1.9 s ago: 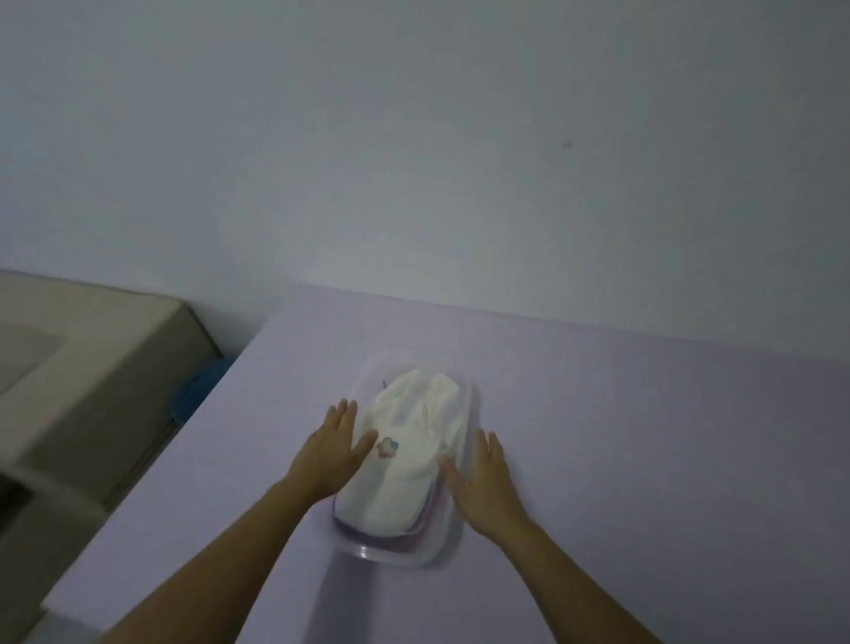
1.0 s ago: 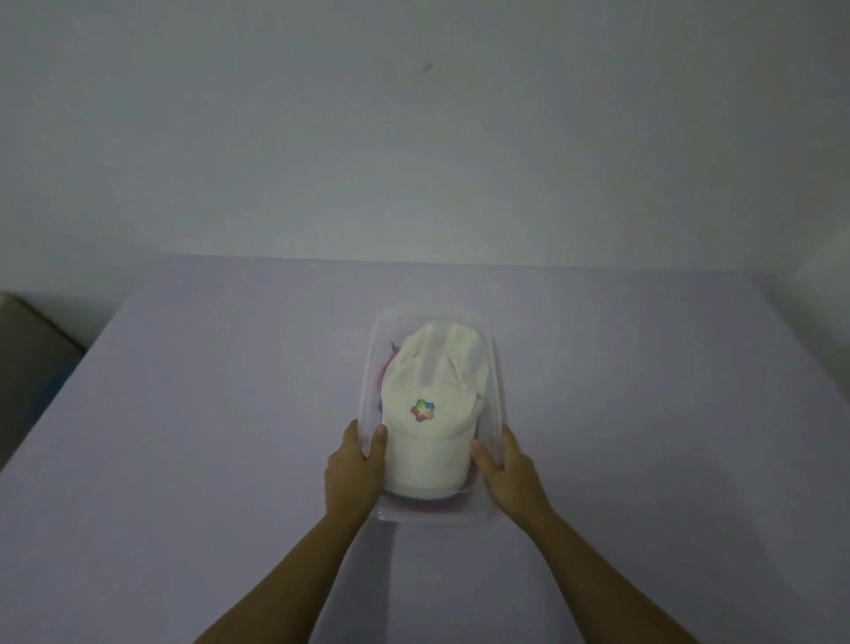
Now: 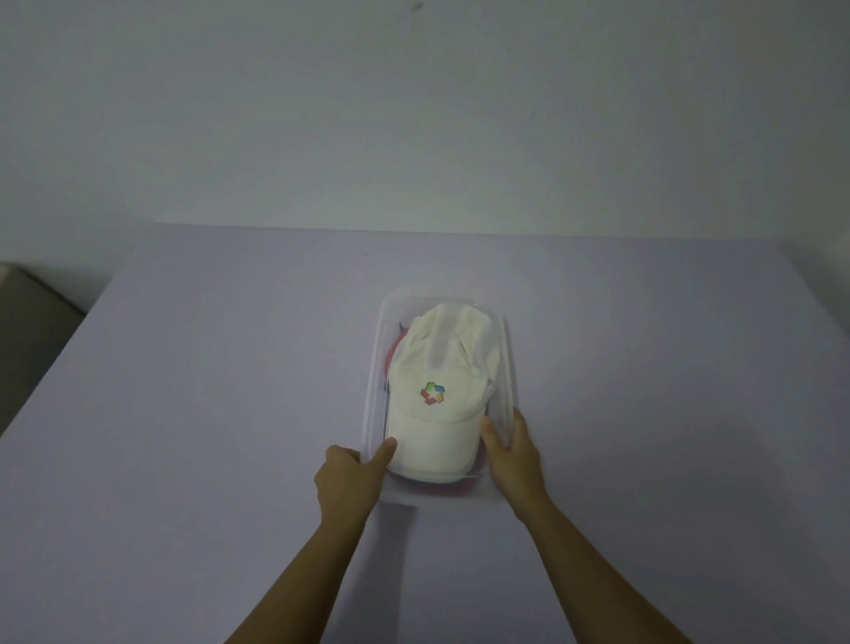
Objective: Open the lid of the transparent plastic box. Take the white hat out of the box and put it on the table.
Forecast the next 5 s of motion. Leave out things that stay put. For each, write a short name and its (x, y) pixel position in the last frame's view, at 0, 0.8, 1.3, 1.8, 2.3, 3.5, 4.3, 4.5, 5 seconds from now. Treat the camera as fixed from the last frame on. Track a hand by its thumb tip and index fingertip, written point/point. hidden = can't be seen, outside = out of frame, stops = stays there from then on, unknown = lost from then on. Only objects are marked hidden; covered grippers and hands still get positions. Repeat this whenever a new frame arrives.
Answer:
transparent plastic lid: (438, 394) (440, 395) (440, 396) (441, 396) (438, 387) (318, 398) stops
white cap with colorful logo: (440, 392) (440, 392) (440, 392) (440, 392) (440, 392) (440, 392) (440, 389) (440, 387) (447, 343)
left hand: (390, 435)/(360, 471) (386, 436)/(358, 473) (386, 435)/(363, 472) (386, 429)/(364, 467) (395, 428)/(374, 451) (258, 438)/(248, 429) (380, 388)/(361, 368) (378, 394)/(361, 373) (378, 401)/(364, 374)
right hand: (486, 417)/(513, 405) (488, 416)/(514, 405) (489, 418)/(513, 406) (490, 417)/(512, 407) (522, 396)/(496, 400) (503, 463)/(512, 400) (431, 486)/(425, 385) (437, 484)/(420, 381) (491, 396)/(464, 336)

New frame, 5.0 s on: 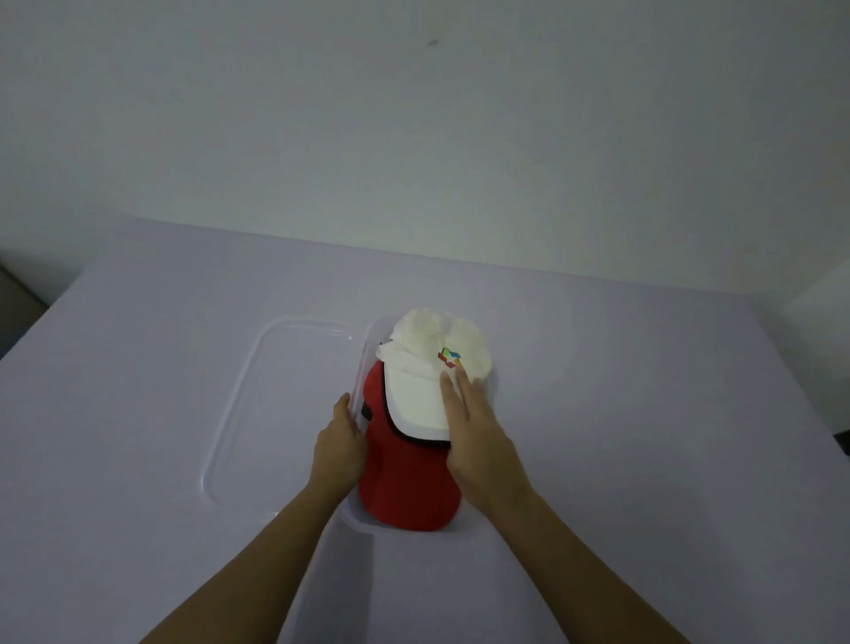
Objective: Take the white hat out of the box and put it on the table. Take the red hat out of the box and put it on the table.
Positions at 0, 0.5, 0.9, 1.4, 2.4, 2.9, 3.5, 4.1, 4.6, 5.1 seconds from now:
white cap with colorful logo: (432, 369) (569, 328) (543, 362) stops
red cap with black patch: (405, 458) (405, 458) (405, 458) (405, 458) (413, 415) (446, 356) (723, 414) (685, 477) stops
left hand: (356, 423)/(343, 394) (360, 425)/(344, 384) (345, 433)/(342, 388) (351, 423)/(341, 386) (353, 428)/(345, 385) (389, 321)/(402, 340) (685, 402)/(677, 388) (658, 496)/(639, 464) (558, 371)/(541, 340) (401, 394)/(387, 376)
right hand: (473, 427)/(451, 364) (601, 403)/(589, 351) (571, 437)/(547, 383) (443, 499)/(427, 428) (422, 491)/(435, 404) (481, 429)/(477, 364) (763, 488)/(794, 450) (729, 560)/(746, 502) (623, 426)/(630, 378) (443, 404)/(457, 373)

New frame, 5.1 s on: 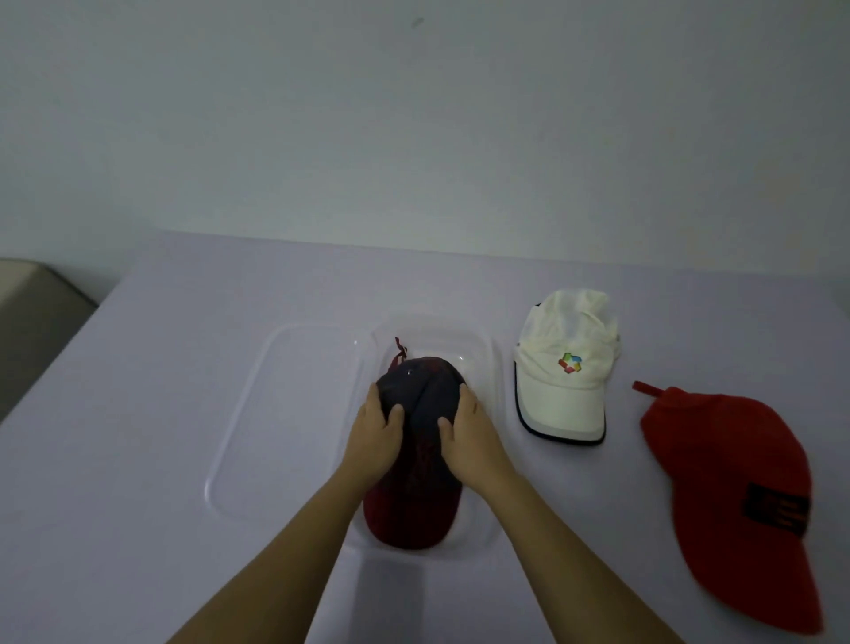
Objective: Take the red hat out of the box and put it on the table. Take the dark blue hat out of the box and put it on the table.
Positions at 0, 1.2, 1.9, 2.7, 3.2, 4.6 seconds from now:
dark blue cap with maroon brim: (417, 449) (598, 537) (587, 495) (577, 480) (593, 488) (633, 471)
left hand: (398, 403)/(386, 383) (583, 459)/(563, 456) (580, 570)/(571, 498) (585, 591)/(595, 518) (591, 579)/(611, 514) (626, 546)/(623, 474)
right hand: (442, 414)/(461, 380) (629, 473)/(628, 449) (640, 583)/(656, 505) (640, 570)/(649, 506) (662, 576)/(659, 507) (672, 555)/(706, 477)

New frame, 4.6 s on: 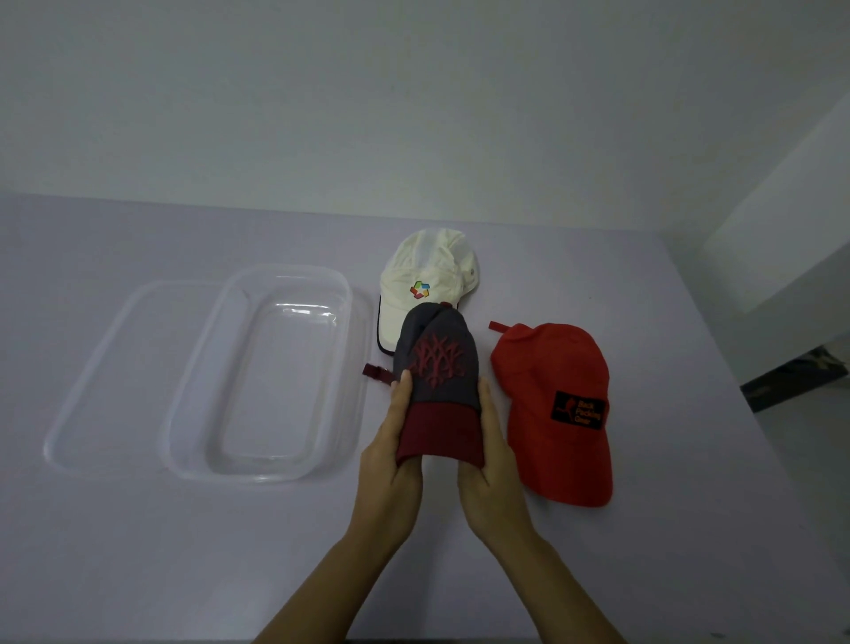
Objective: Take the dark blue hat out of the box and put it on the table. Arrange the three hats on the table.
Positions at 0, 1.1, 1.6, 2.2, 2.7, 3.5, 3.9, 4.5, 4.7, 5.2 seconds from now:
dark blue cap with maroon brim: (438, 377) (427, 424) (429, 447) (432, 451) (433, 450) (430, 458) (426, 453) (426, 439) stops
left hand: (414, 433)/(406, 370) (421, 342)/(430, 342) (406, 367)/(412, 392) (400, 375)/(401, 392) (396, 372)/(399, 388) (387, 376)/(386, 396) (376, 379)/(384, 390) (388, 398)/(362, 374) (391, 424)/(364, 401) (375, 398)/(364, 384)
right hand: (451, 437)/(485, 372) (489, 406)/(490, 369) (456, 394)/(457, 401) (465, 382)/(461, 396) (468, 377)/(464, 393) (466, 390)/(461, 406) (466, 380)/(461, 396) (476, 414)/(491, 393) (450, 449)/(474, 420) (450, 411)/(474, 392)

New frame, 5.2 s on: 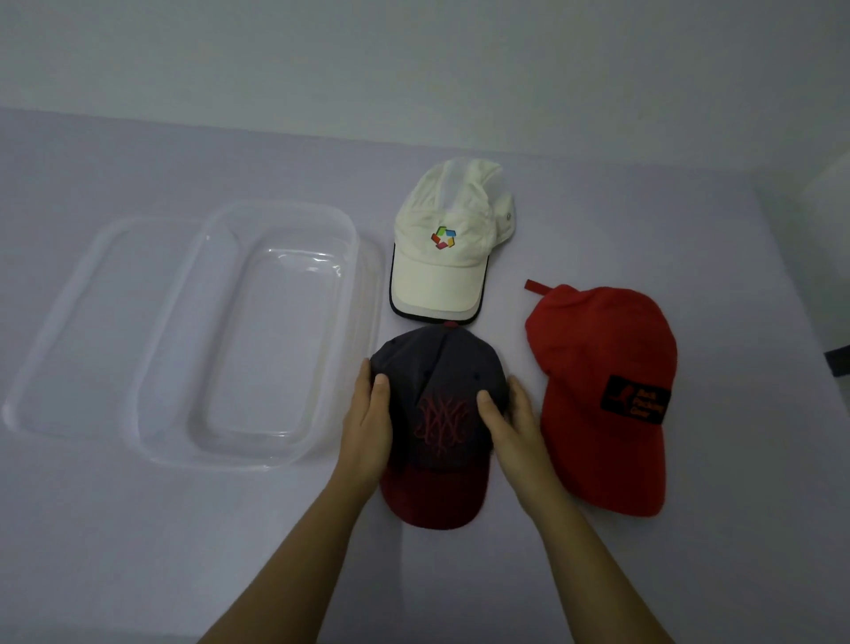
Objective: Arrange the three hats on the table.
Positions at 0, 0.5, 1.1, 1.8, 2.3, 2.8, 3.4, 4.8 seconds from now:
red cap with black patch: (606, 390) (606, 390) (606, 390) (609, 392) (637, 417) (660, 427) (638, 422) (590, 437)
left hand: (382, 372)/(369, 352) (396, 411)/(372, 379) (400, 465)/(370, 410) (585, 504)/(571, 424) (617, 501)/(588, 409) (659, 502)/(625, 419) (634, 318)/(624, 316) (567, 338)/(563, 364)
right hand: (474, 393)/(502, 367) (467, 431)/(499, 396) (483, 525)/(500, 434) (645, 496)/(664, 464) (667, 499)/(701, 439) (652, 502)/(693, 450) (651, 516)/(678, 457) (651, 363)/(618, 380)

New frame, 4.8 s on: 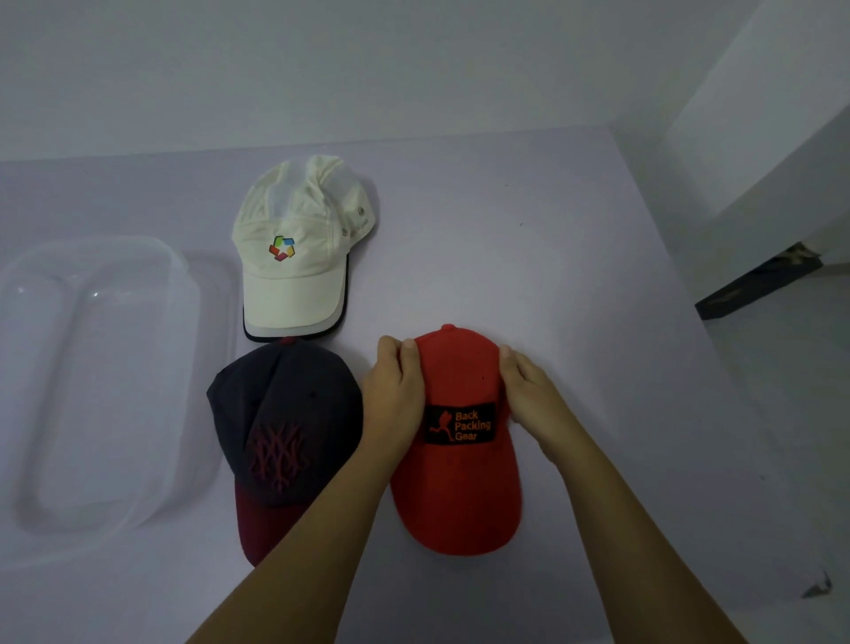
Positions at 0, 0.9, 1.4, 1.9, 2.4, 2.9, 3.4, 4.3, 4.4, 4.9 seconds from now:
white cap with colorful logo: (296, 247) (296, 247) (296, 247) (296, 247) (296, 247) (296, 247) (296, 247) (281, 221) (284, 216) (286, 191)
red cap with black patch: (457, 433) (461, 423) (461, 424) (462, 423) (461, 414) stops
left hand: (410, 337)/(412, 365) (413, 330)/(415, 360) (430, 310)/(438, 330) (401, 343)/(412, 363) (423, 441)/(388, 402) (443, 470)/(403, 417) (259, 307)/(252, 259) (267, 282)/(262, 220) (258, 278)/(262, 211) (254, 247)/(219, 167)
right hand: (501, 346)/(479, 367) (493, 320)/(508, 357) (493, 319)/(484, 332) (500, 325)/(480, 348) (527, 435)/(538, 404) (487, 462)/(526, 409) (343, 331)/(349, 267) (313, 281)/(309, 230) (314, 279)/(314, 215) (289, 240)/(302, 171)

